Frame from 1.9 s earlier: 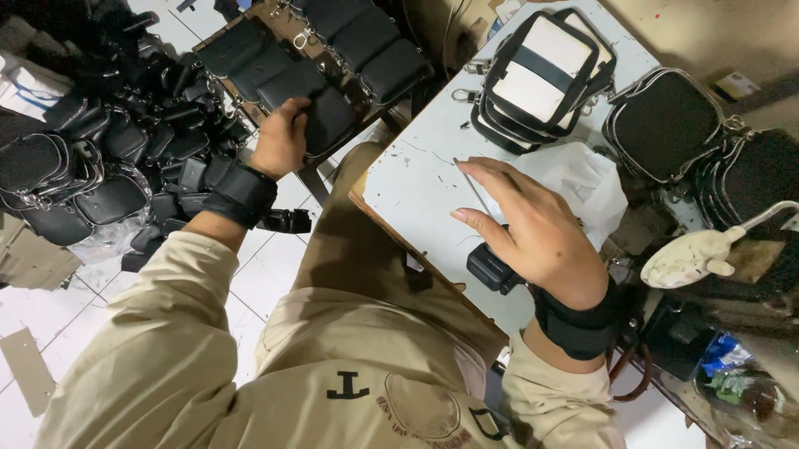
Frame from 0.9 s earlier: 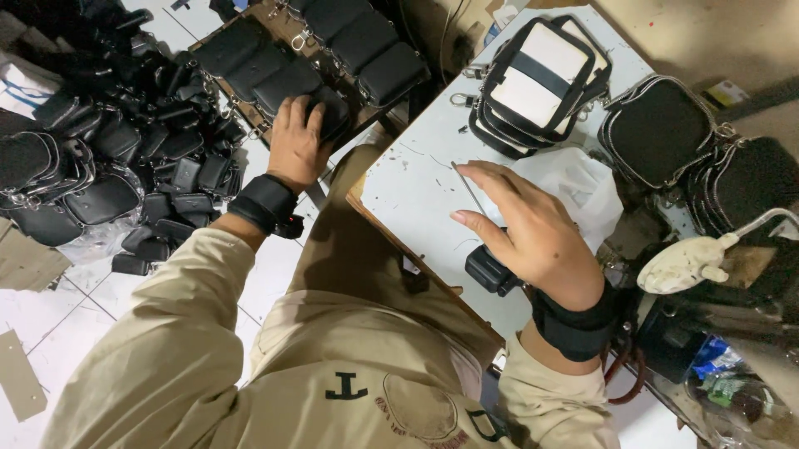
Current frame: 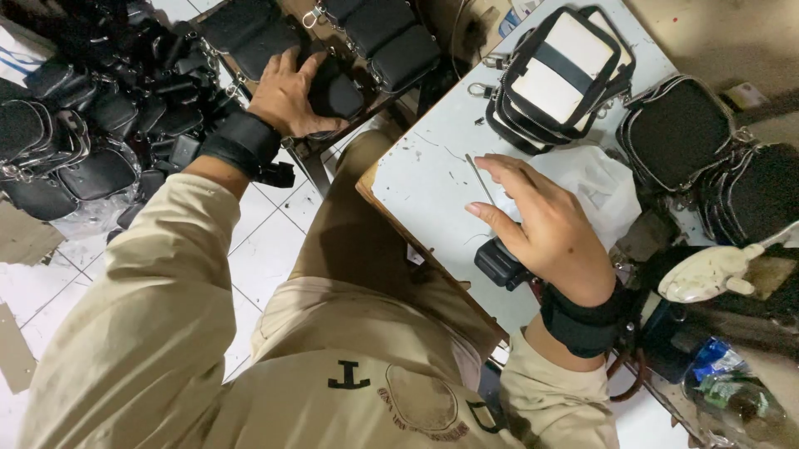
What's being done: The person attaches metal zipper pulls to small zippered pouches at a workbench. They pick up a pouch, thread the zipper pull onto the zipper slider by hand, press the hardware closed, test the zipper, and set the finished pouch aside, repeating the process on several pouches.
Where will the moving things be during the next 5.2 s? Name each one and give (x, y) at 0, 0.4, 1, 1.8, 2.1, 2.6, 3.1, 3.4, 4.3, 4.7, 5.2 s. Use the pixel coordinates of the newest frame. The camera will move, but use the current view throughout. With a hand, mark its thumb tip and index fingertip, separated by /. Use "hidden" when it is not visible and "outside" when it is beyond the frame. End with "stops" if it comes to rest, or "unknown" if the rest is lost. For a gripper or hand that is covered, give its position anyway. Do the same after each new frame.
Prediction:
black pouch with white lining and strap: (562, 67) (562, 67) (562, 67) (562, 67) (562, 67) (559, 51) (572, 47) outside (481, 203) (483, 205) (489, 202)
left hand: (336, 128)/(321, 51) (332, 128)/(319, 51) (328, 104)/(308, 27) (353, 83)/(360, 36) (442, 77)/(466, 33) (524, 68)/(496, 40) (533, 62)/(505, 52) (550, 32)/(522, 21) (436, 144)/(446, 141) (442, 147)/(432, 153) (433, 173)/(437, 156)
right hand: (475, 208)/(480, 164) (477, 210)/(487, 165) (482, 207)/(493, 161) (499, 199)/(512, 150) (514, 188)/(529, 147) (522, 166)/(524, 141) (536, 154)/(537, 126) (574, 109)/(594, 104) (542, 198)/(553, 185) (546, 202)/(559, 206) (556, 206)/(563, 205)

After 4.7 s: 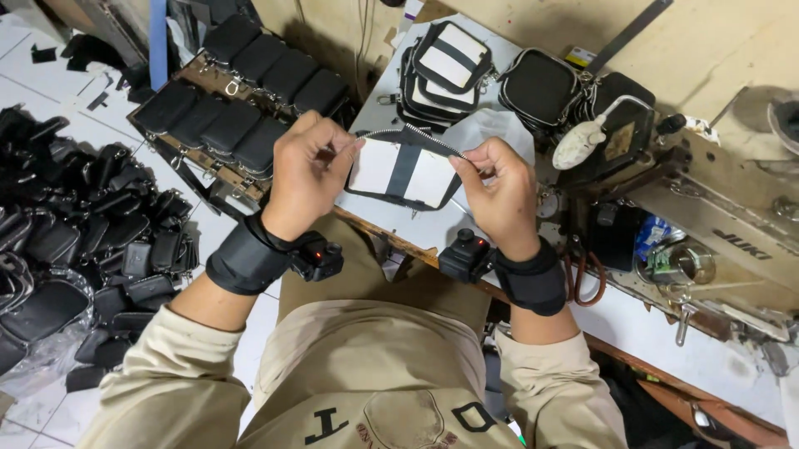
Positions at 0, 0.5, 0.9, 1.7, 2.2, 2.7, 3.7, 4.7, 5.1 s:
black pouch with white lining and strap: (403, 170) (409, 170) (417, 167) (388, 154) (405, 165) (407, 169) (404, 190) (410, 196) (410, 196)
left hand: (359, 143)/(353, 149) (362, 171)/(361, 157) (367, 179)/(355, 178) (355, 134)/(356, 125) (378, 154)/(380, 150) (413, 206)/(412, 124) (397, 209)/(424, 163) (386, 223)/(426, 174) (386, 220)/(426, 171)
right hand: (452, 161)/(463, 161) (462, 163)/(466, 160) (469, 161)/(468, 159) (434, 194)/(442, 202) (447, 169)/(466, 143) (398, 206)/(416, 183) (415, 196)/(418, 180) (446, 184)/(443, 162) (445, 180)/(444, 158)

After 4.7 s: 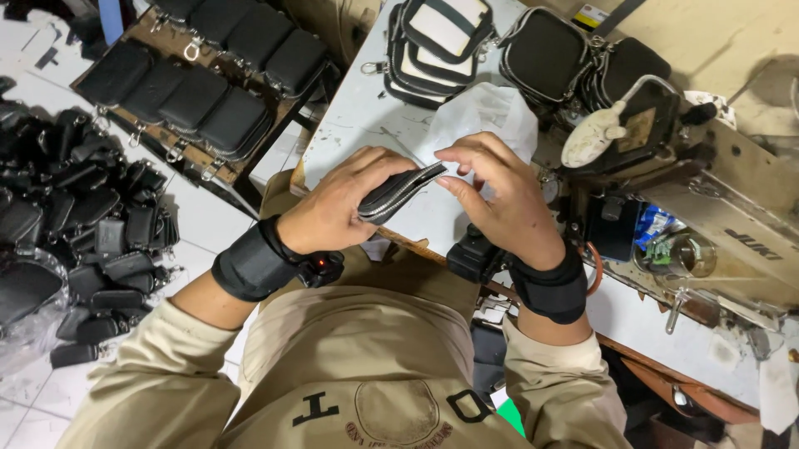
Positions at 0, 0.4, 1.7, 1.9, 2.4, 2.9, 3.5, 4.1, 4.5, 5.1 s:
black pouch with white lining and strap: (397, 193) (399, 190) (380, 189) (381, 194) (382, 197) (383, 194) (383, 184) (394, 196) (373, 165) (381, 155)
small metal zipper pull: hidden hidden hidden hidden hidden hidden (414, 167) (390, 160) (398, 165) (405, 158)
left hand: (372, 217)/(416, 163) (372, 213)/(416, 160) (377, 206)/(395, 160) (374, 212)/(392, 164) (378, 216)/(394, 167) (384, 210)/(395, 168) (395, 199)/(394, 152) (377, 168)/(381, 164) (369, 153)/(363, 153) (368, 154)/(364, 164)
right hand: (439, 177)/(435, 152) (437, 173)/(436, 148) (505, 159)/(501, 161) (491, 149)/(487, 155) (499, 157)/(504, 159) (502, 171)/(502, 170) (414, 178)/(418, 158) (390, 177)/(389, 167) (404, 164)/(407, 158) (407, 160)/(403, 159)

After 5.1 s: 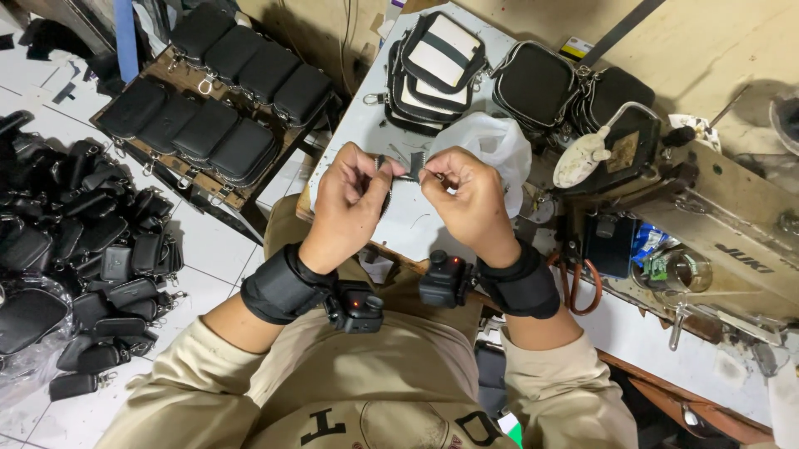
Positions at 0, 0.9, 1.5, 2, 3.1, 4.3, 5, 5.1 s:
black pouch with white lining and strap: (402, 170) (400, 220) (394, 221) (392, 228) (388, 230) (400, 220) stops
small metal zipper pull: (423, 173) (422, 177) (421, 175) (416, 177) (411, 181) (414, 188) stops
left hand: (390, 169)/(387, 178) (408, 189)/(410, 177) (406, 185)/(414, 174) (408, 191)/(419, 184) (400, 184)/(406, 190) stops
right hand: (425, 174)/(422, 174) (443, 174)/(434, 160) (434, 172)/(435, 164) (416, 177)/(417, 162) (417, 190)/(413, 179) (425, 183)/(424, 190) (411, 202)/(420, 201) (412, 201)/(420, 199)

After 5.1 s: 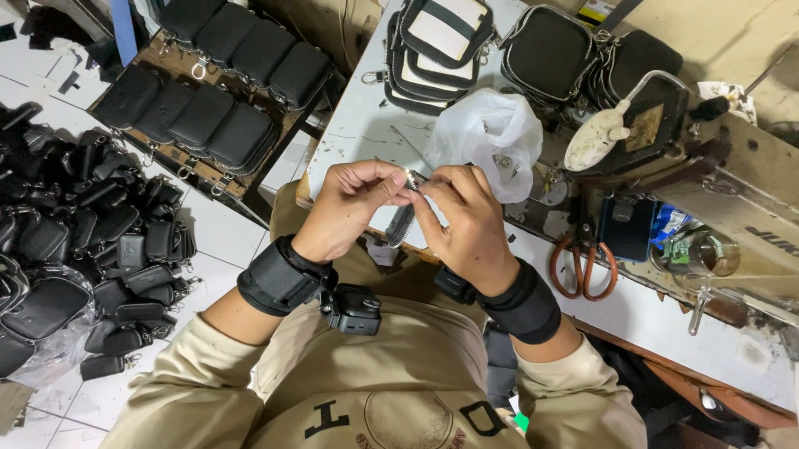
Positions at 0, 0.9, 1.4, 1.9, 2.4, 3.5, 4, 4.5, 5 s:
black pouch with white lining and strap: (403, 216) (407, 217) (415, 216) (418, 216) (425, 216) (422, 218) (416, 222) (420, 223) (351, 176)
small metal zipper pull: (413, 180) (413, 183) (413, 186) (416, 184) (420, 186) (426, 190) (422, 189) (428, 185) (371, 138)
red-handled screwdriver: (415, 151) (415, 151) (415, 151) (415, 151) (415, 151) (415, 151) (415, 151) (415, 151) (460, 196)
left hand: (404, 175)/(411, 179) (406, 179)/(412, 183) (390, 174)/(407, 186) (401, 180)/(412, 189) (416, 183)/(416, 194) (424, 193)/(424, 195) (415, 173)/(417, 199) (426, 197)/(427, 194) (366, 140)/(364, 151)
right hand: (411, 192)/(420, 190) (407, 195)/(419, 189) (414, 192)/(420, 192) (418, 190)/(423, 189) (420, 189)/(422, 190) (423, 194)/(427, 195) (421, 200)/(429, 200) (428, 193)/(430, 200) (468, 205)/(474, 200)

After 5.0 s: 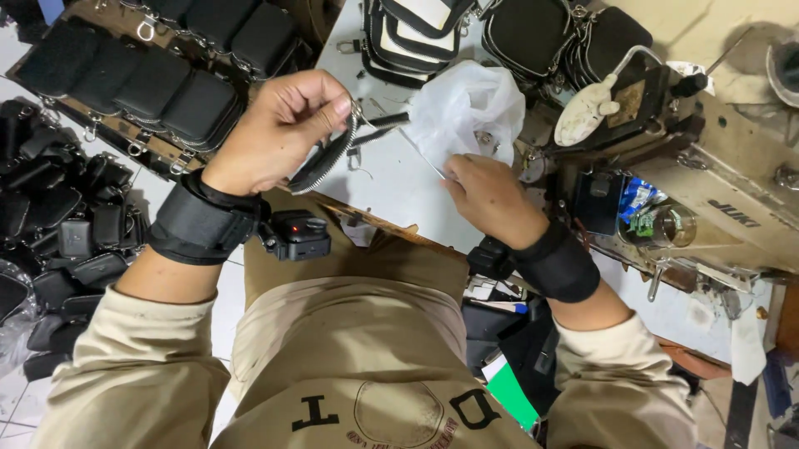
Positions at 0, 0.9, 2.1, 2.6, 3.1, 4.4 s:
black pouch with white lining and strap: (335, 150) (350, 165) (373, 196) (364, 198) (388, 176) (366, 157)
small metal zipper pull: (356, 110) (357, 132) (395, 169) (396, 171) hidden (372, 187)
red-handled screwdriver: (441, 173) (471, 163) (519, 190) (517, 181) (519, 181) (499, 197)
left hand: (350, 111)/(348, 123) (348, 128)/(353, 145) (395, 152)/(391, 166) (397, 154)/(394, 169) (399, 137)/(391, 148) (370, 66)/(374, 89)
right hand: (449, 183)/(456, 177) (486, 171)/(478, 167) (403, 168)/(416, 175) (400, 164)/(418, 168) (399, 163)/(423, 181) (380, 176)/(401, 200)

